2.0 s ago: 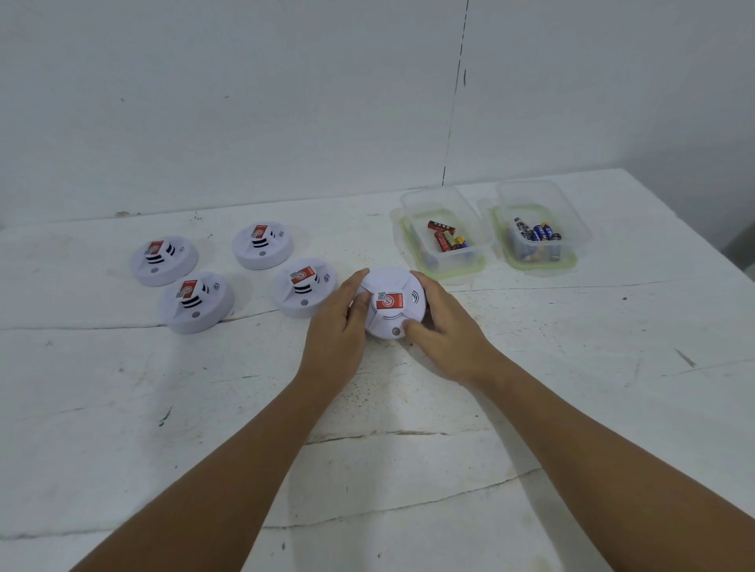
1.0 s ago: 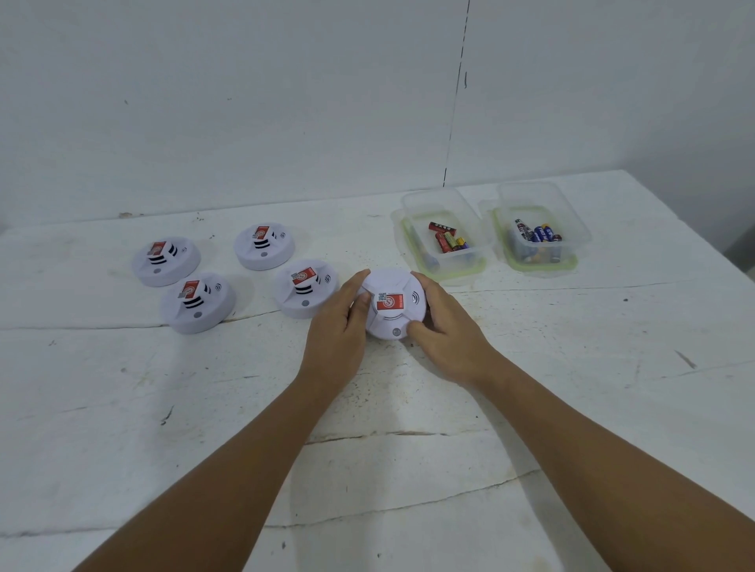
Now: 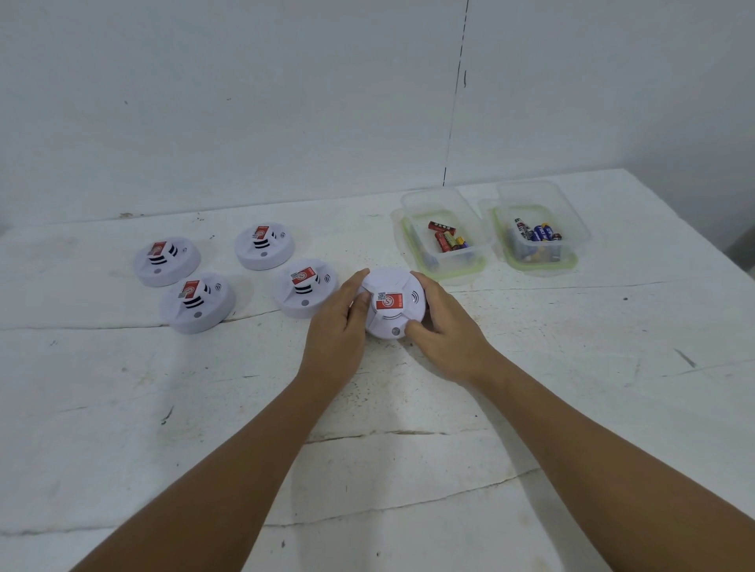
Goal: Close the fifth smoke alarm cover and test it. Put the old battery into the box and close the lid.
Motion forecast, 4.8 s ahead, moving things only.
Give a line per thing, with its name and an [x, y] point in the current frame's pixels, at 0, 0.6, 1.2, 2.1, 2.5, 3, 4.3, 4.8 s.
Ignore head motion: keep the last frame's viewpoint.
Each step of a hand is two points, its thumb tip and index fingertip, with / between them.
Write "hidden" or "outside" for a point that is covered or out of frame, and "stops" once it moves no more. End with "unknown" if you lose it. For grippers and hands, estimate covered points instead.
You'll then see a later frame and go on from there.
white round smoke alarm: [390, 303] [391, 303] [392, 303] [349, 217] [349, 236] hidden [351, 235] [351, 235]
clear box with red and green batteries: [444, 230] [444, 230] [444, 230] [444, 230] [444, 230] [422, 225] [398, 312] [402, 325]
left hand: [361, 292]/[365, 270] [361, 292]/[365, 270] [362, 291]/[366, 269] [330, 206]/[333, 205] [330, 223]/[331, 224] [381, 222]/[373, 235] [341, 287]/[357, 300] [363, 283]/[370, 274]
right hand: [403, 320]/[390, 279] [402, 322]/[393, 278] [405, 324]/[392, 282] [356, 232]/[363, 218] [359, 250]/[366, 247] [432, 222]/[426, 205] [436, 269]/[428, 263] [444, 255]/[431, 287]

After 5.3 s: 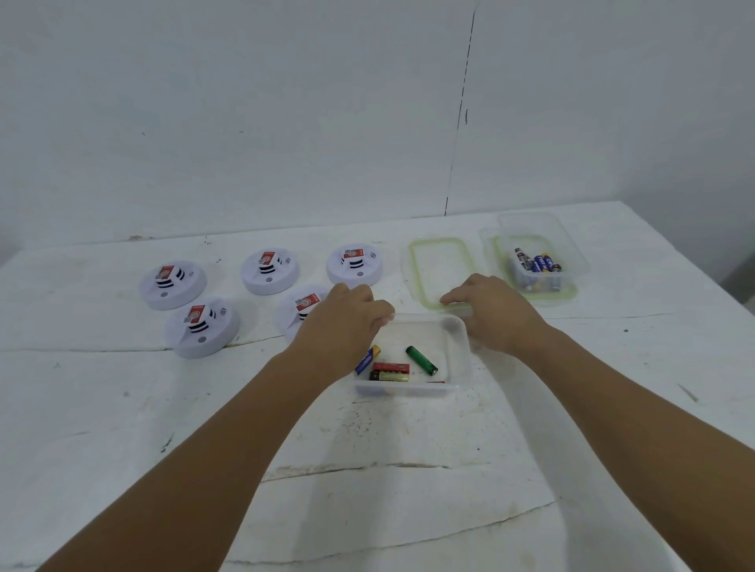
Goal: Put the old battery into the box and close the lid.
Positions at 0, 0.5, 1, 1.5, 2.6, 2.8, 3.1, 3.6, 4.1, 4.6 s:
clear box with red and green batteries: [405, 355] [409, 358] [405, 364] [405, 364] [407, 364] [406, 364] [405, 365] [405, 366] [407, 364] [435, 335]
clear lid with green rim: [444, 269] [449, 275] [434, 237] [394, 321] [408, 344] [407, 347] [405, 348] [405, 349] [406, 347] [436, 323]
left hand: [378, 308]/[388, 308] [379, 312]/[384, 315] [388, 272]/[372, 277] [331, 300]/[320, 293] [343, 325]/[335, 319] [347, 330]/[337, 322] [360, 344]/[355, 339] [348, 342]/[351, 334] [426, 416]/[406, 370] [390, 334]/[404, 302]
right hand: [453, 316]/[442, 299] [458, 303]/[452, 306] [515, 185]/[501, 178] [462, 300]/[448, 288] [467, 325]/[458, 311] [469, 328]/[461, 309] [469, 330]/[449, 339] [471, 329]/[464, 362] [433, 305]/[427, 279] [465, 305]/[462, 305]

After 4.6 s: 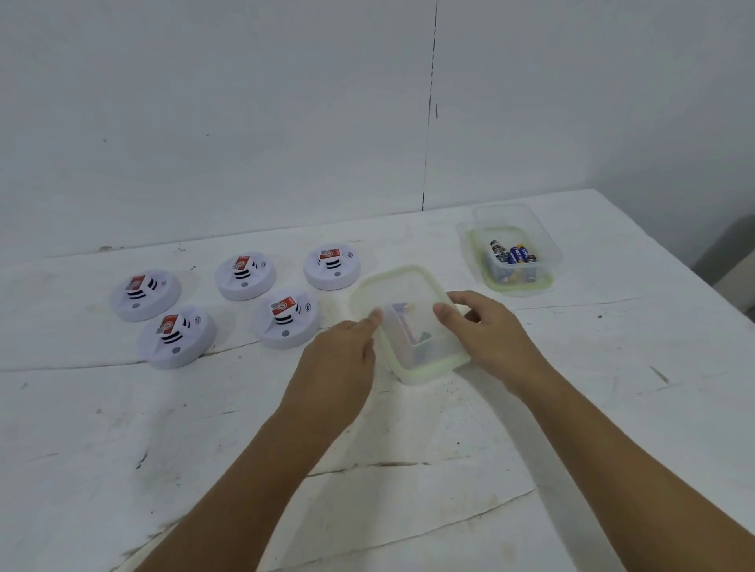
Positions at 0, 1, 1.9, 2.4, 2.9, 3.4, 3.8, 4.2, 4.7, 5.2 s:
clear box with red and green batteries: [410, 333] [419, 318] [426, 253] stops
clear lid with green rim: [410, 321] [418, 306] [426, 243] stops
clear box with blue and black batteries: [514, 244] [514, 244] [513, 235] [523, 240] [522, 279] [445, 345] [410, 377] [416, 382] stops
clear lid with green rim: [508, 259] [508, 259] [508, 259] [508, 259] [508, 259] [508, 259] [508, 259] [508, 259] [526, 278] [539, 239]
left hand: [366, 334]/[379, 301] [391, 307]/[400, 294] [440, 283]/[431, 260] [439, 280]/[431, 259] [451, 289]/[458, 302] [380, 336]/[390, 346] [363, 334]/[374, 345] [379, 335]/[377, 319] [443, 319]/[435, 315] [453, 302]/[448, 296]
right hand: [439, 300]/[438, 300] [449, 293]/[440, 313] [504, 268]/[504, 246] [521, 278]/[506, 273] [482, 306]/[474, 307] [360, 360]/[364, 358] [424, 328]/[418, 338] [459, 299]/[454, 319] [505, 316]/[507, 309] [555, 244]/[555, 230]

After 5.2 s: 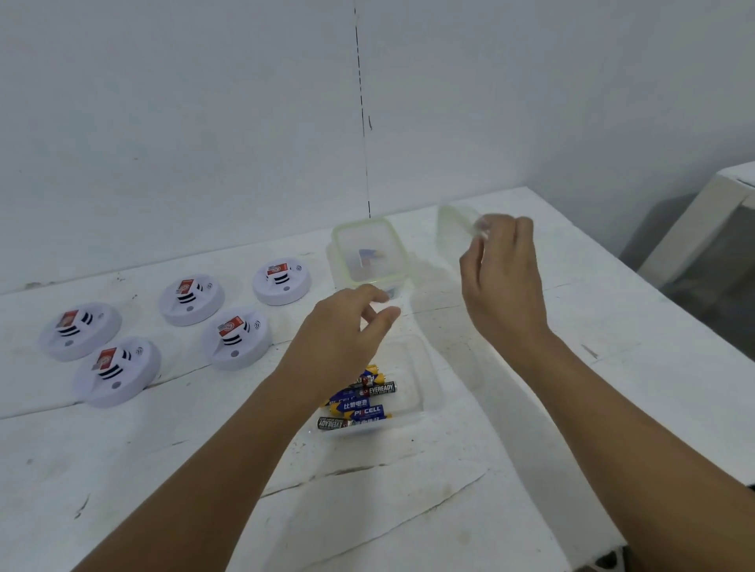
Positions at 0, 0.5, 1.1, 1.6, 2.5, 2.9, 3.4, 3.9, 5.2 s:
clear box with blue and black batteries: [370, 387] [370, 387] [370, 387] [368, 388] [364, 366] [367, 366] [368, 365] [373, 365] [358, 377]
clear lid with green rim: [462, 238] [406, 259] [349, 385] [353, 372] [354, 352] [357, 353] [359, 352] [361, 353] [342, 367]
left hand: [393, 304]/[390, 299] [347, 263]/[356, 282] [303, 372]/[286, 378] [303, 361]/[293, 365] [314, 348]/[289, 336] [309, 353]/[309, 345] [312, 348]/[310, 338] [349, 378]/[341, 379] [315, 367]/[295, 344]
right hand: [480, 241]/[479, 229] [495, 231]/[488, 216] [420, 341]/[424, 333] [425, 336]/[413, 338] [422, 321]/[400, 336] [423, 322]/[404, 343] [423, 325]/[418, 347] [379, 320]/[380, 306] [383, 325]/[389, 354]

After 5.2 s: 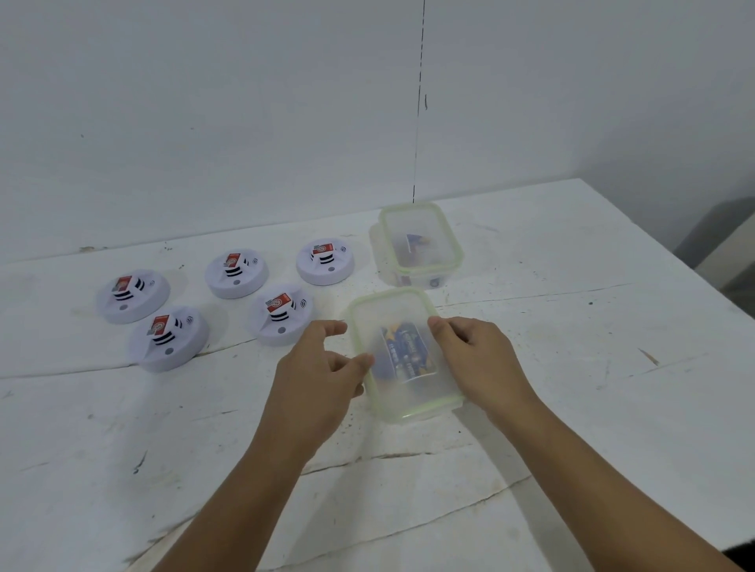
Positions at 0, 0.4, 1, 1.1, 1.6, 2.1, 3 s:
clear box with blue and black batteries: [405, 363] [405, 360] [429, 358] [453, 361] [523, 318] [521, 273] [497, 226]
clear lid with green rim: [405, 353] [406, 351] [429, 348] [454, 353] [525, 310] [523, 264] [497, 218]
left hand: [367, 351]/[346, 325] [374, 357]/[358, 347] [414, 374]/[396, 357] [434, 380]/[407, 354] [511, 323]/[491, 287] [515, 307]/[499, 297] [509, 247]/[490, 248]
right hand: [436, 313]/[436, 343] [442, 315]/[429, 336] [463, 322]/[472, 346] [485, 327]/[496, 348] [560, 292]/[574, 291] [558, 262]/[553, 251] [536, 219]/[528, 218]

